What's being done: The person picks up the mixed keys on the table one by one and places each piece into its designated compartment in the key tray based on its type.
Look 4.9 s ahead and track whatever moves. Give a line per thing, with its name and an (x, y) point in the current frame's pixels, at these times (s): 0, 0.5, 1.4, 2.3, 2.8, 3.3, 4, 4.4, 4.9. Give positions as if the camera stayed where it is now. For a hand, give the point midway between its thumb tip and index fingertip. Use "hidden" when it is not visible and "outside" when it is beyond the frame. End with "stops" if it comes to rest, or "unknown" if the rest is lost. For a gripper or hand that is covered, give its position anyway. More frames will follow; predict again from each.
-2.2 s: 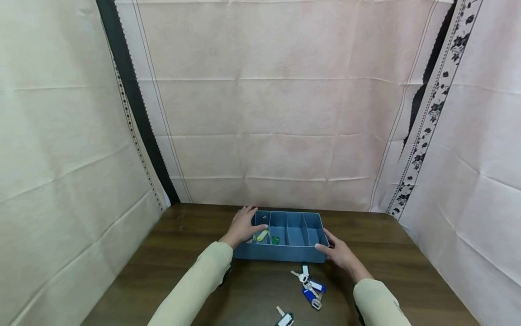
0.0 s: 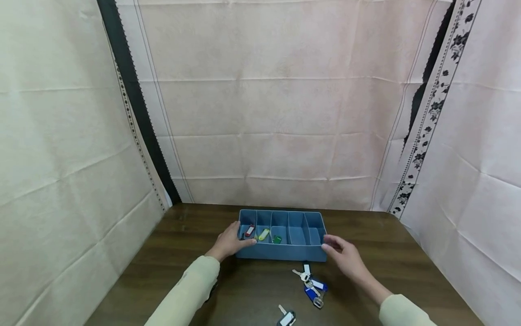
key with black tag: (287, 317) (287, 317) (285, 318) (294, 321) (289, 311) (294, 263) (301, 232) (304, 226) (296, 239)
right hand: (321, 241) (299, 280) (288, 316) (293, 314) (289, 298) (293, 254) (301, 220) (304, 215) (307, 211)

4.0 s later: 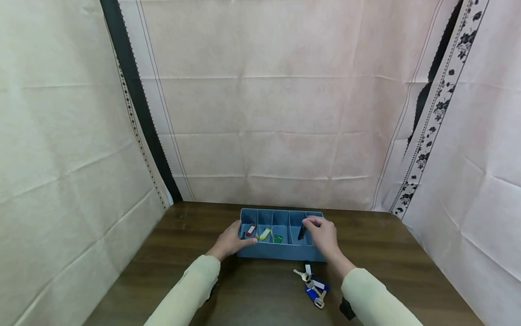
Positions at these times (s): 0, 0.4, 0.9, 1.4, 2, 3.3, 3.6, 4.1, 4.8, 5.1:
right hand: (302, 220) (306, 215) (309, 210) (311, 217) (312, 221) (314, 266) (312, 272) (310, 274) (309, 272) (311, 265)

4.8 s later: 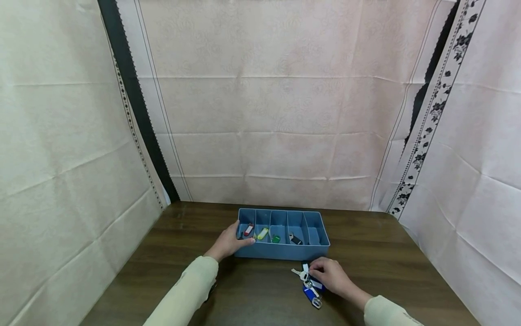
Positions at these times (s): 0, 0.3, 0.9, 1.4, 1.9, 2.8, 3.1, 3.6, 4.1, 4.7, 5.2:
key with black tag: (304, 272) (308, 267) (310, 254) (307, 236) (305, 222) (294, 239) stops
right hand: (307, 272) (309, 265) (309, 249) (306, 227) (306, 212) (310, 210) (311, 213) (313, 220) (316, 233) (315, 258) (313, 271)

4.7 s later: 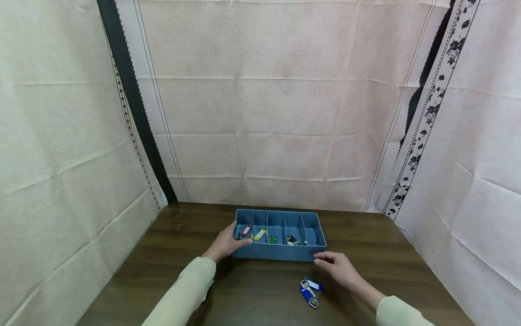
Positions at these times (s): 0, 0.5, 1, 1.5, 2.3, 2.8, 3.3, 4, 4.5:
key with blue tag and white label: (313, 285) (313, 285) (313, 285) (314, 284) (312, 280) (311, 267) (313, 254) (315, 228) (315, 225)
right hand: (312, 259) (310, 271) (305, 275) (303, 277) (305, 268) (309, 257) (312, 242) (316, 217) (315, 216)

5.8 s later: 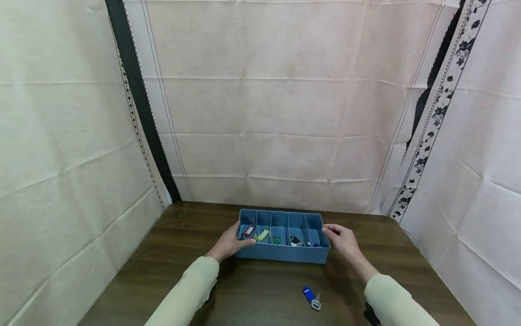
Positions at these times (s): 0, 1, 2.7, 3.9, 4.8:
key with blue tag: (312, 299) (312, 299) (310, 293) (313, 261) (324, 226)
right hand: (322, 227) (316, 269) (312, 296) (313, 254) (324, 213)

